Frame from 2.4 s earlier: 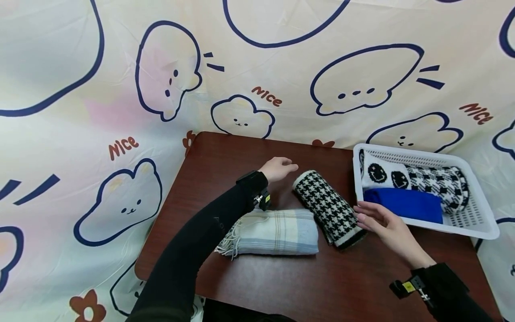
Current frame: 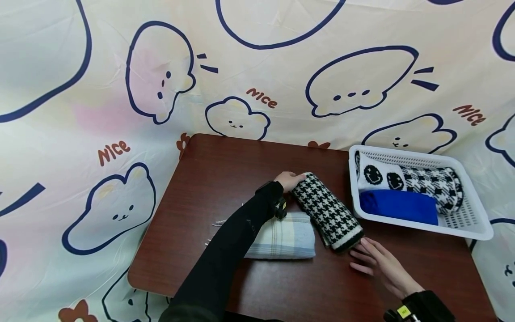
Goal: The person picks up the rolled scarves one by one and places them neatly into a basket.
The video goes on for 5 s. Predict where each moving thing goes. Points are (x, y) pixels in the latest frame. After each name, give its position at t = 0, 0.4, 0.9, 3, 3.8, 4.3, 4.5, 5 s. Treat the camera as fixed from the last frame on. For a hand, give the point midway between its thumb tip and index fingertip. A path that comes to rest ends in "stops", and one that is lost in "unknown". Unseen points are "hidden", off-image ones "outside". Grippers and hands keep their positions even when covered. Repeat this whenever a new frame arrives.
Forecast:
black-and-white houndstooth rolled scarf: (327, 212) (327, 212) (327, 212) (324, 210) (324, 208) (322, 207) (322, 206) (321, 203)
right hand: (372, 238) (370, 236) (368, 233) (353, 227) (355, 226) (355, 224) (356, 222) (358, 219)

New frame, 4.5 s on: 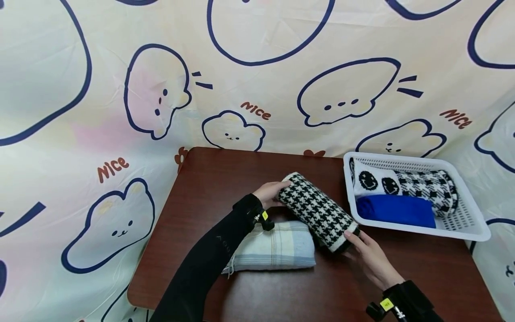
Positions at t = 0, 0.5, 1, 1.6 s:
black-and-white houndstooth rolled scarf: (319, 213) (318, 210) (323, 205) (339, 201)
left hand: (299, 184) (297, 182) (299, 178) (310, 177)
right hand: (353, 227) (355, 224) (364, 220) (389, 213)

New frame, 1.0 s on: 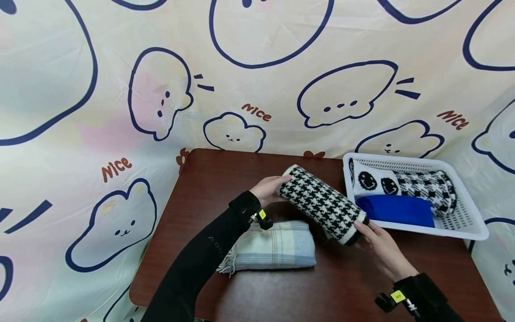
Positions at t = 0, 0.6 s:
black-and-white houndstooth rolled scarf: (323, 205) (339, 201)
left hand: (299, 178) (310, 177)
right hand: (363, 219) (388, 212)

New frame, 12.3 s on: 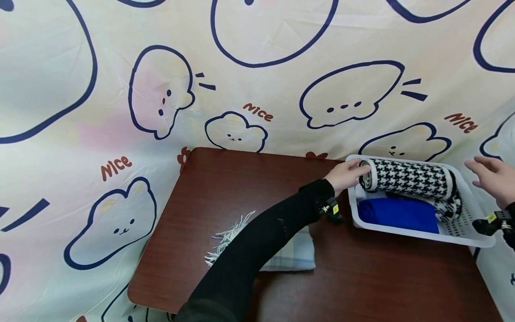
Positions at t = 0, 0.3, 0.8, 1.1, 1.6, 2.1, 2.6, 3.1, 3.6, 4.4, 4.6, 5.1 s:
left hand: (373, 163) (364, 162) (342, 162) (328, 165) (306, 168) (284, 179) (263, 193) (246, 206) (238, 218) (237, 229) (235, 232) (234, 240)
right hand: (486, 159) (464, 151) (414, 155) (395, 162) (373, 172) (353, 182) (342, 194) (332, 205) (327, 214) (326, 227) (326, 230) (325, 234)

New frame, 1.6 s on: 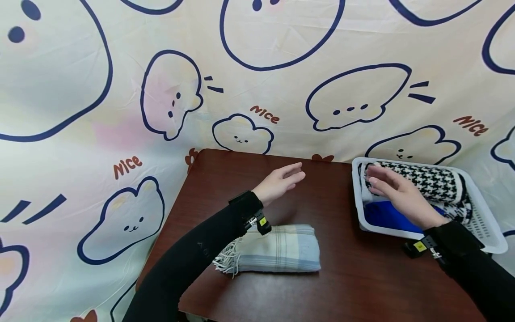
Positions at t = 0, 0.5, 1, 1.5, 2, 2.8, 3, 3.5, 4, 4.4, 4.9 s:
left hand: (311, 169) (289, 180) (269, 194) (252, 206) (243, 218) (242, 229) (241, 232) (240, 240) (240, 242) (241, 241) (244, 239)
right hand: (379, 174) (359, 183) (347, 196) (337, 207) (333, 216) (332, 229) (331, 231) (330, 236) (329, 241) (325, 241) (322, 241)

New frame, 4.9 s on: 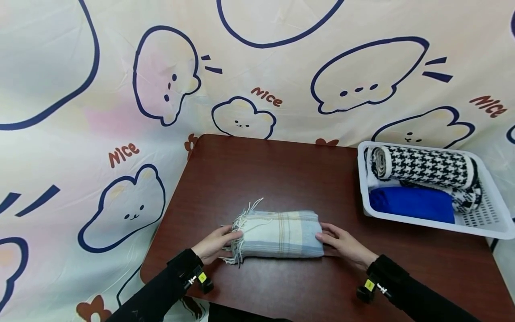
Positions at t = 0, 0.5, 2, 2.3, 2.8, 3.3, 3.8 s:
light blue plaid fringed rolled scarf: (278, 234) (280, 234) (295, 228) (301, 224) (312, 219) (328, 214) (343, 213)
left hand: (246, 228) (248, 226) (261, 217) (266, 213) (276, 207) (290, 201) (300, 197)
right hand: (326, 229) (322, 227) (341, 221) (348, 219) (363, 214) (382, 210) (397, 209)

